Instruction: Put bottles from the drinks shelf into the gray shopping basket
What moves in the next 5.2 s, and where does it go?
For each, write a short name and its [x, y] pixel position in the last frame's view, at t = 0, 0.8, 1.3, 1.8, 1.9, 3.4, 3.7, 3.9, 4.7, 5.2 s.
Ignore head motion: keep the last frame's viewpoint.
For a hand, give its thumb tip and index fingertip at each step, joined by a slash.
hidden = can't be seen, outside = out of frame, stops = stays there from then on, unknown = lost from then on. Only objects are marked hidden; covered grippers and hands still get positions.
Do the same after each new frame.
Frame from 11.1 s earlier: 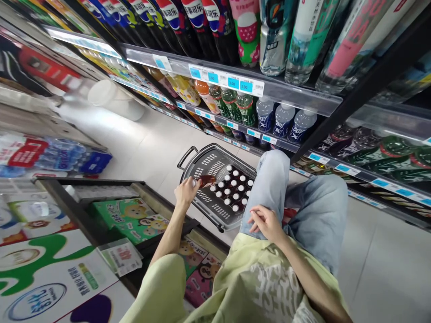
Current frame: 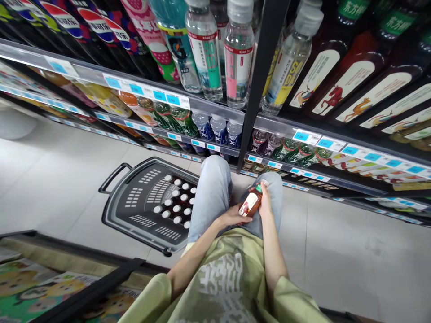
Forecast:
dark red tea bottle with horse label and white cap: [251, 201] [251, 200] [253, 202] [236, 225] [236, 225] hidden [165, 184] [166, 184] [163, 182] hidden
left hand: [254, 221]/[250, 208] [249, 216]/[246, 194] [254, 217]/[252, 201] [250, 197]/[244, 194] [246, 200]/[240, 198] unknown
right hand: [260, 181]/[257, 185] [253, 186]/[257, 185] [254, 192]/[256, 188] [232, 209]/[234, 200] [231, 215]/[232, 204] unknown

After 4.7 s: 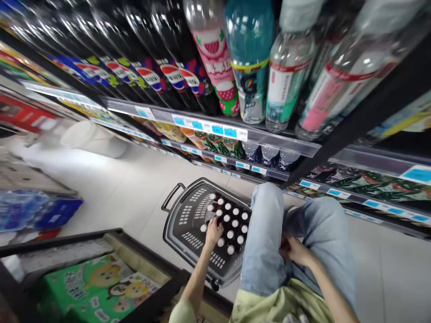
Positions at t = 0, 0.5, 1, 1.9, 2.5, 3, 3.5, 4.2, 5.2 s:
dark red tea bottle with horse label and white cap: hidden hidden hidden hidden hidden hidden hidden [297, 224] [288, 209]
left hand: [219, 223]/[220, 216] [259, 212]/[261, 201] [274, 186]/[271, 175] [272, 181]/[272, 178] [271, 180]/[272, 178] [276, 179]/[277, 180] [282, 184]/[281, 183] [306, 207]/[303, 204] [282, 189]/[283, 190]

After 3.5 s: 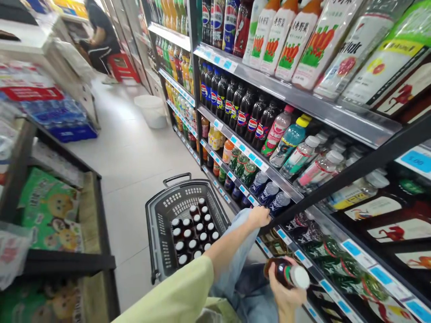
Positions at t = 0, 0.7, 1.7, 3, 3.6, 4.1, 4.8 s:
dark red tea bottle with horse label and white cap: hidden [259, 268] [261, 244] [254, 259] [244, 257] [197, 211] [189, 203]
left hand: [268, 217]/[266, 218] [277, 243]/[275, 241] [266, 219]/[266, 221] [239, 240]/[237, 242] [238, 234]/[231, 237] [200, 204]/[192, 207] [191, 200]/[187, 198]

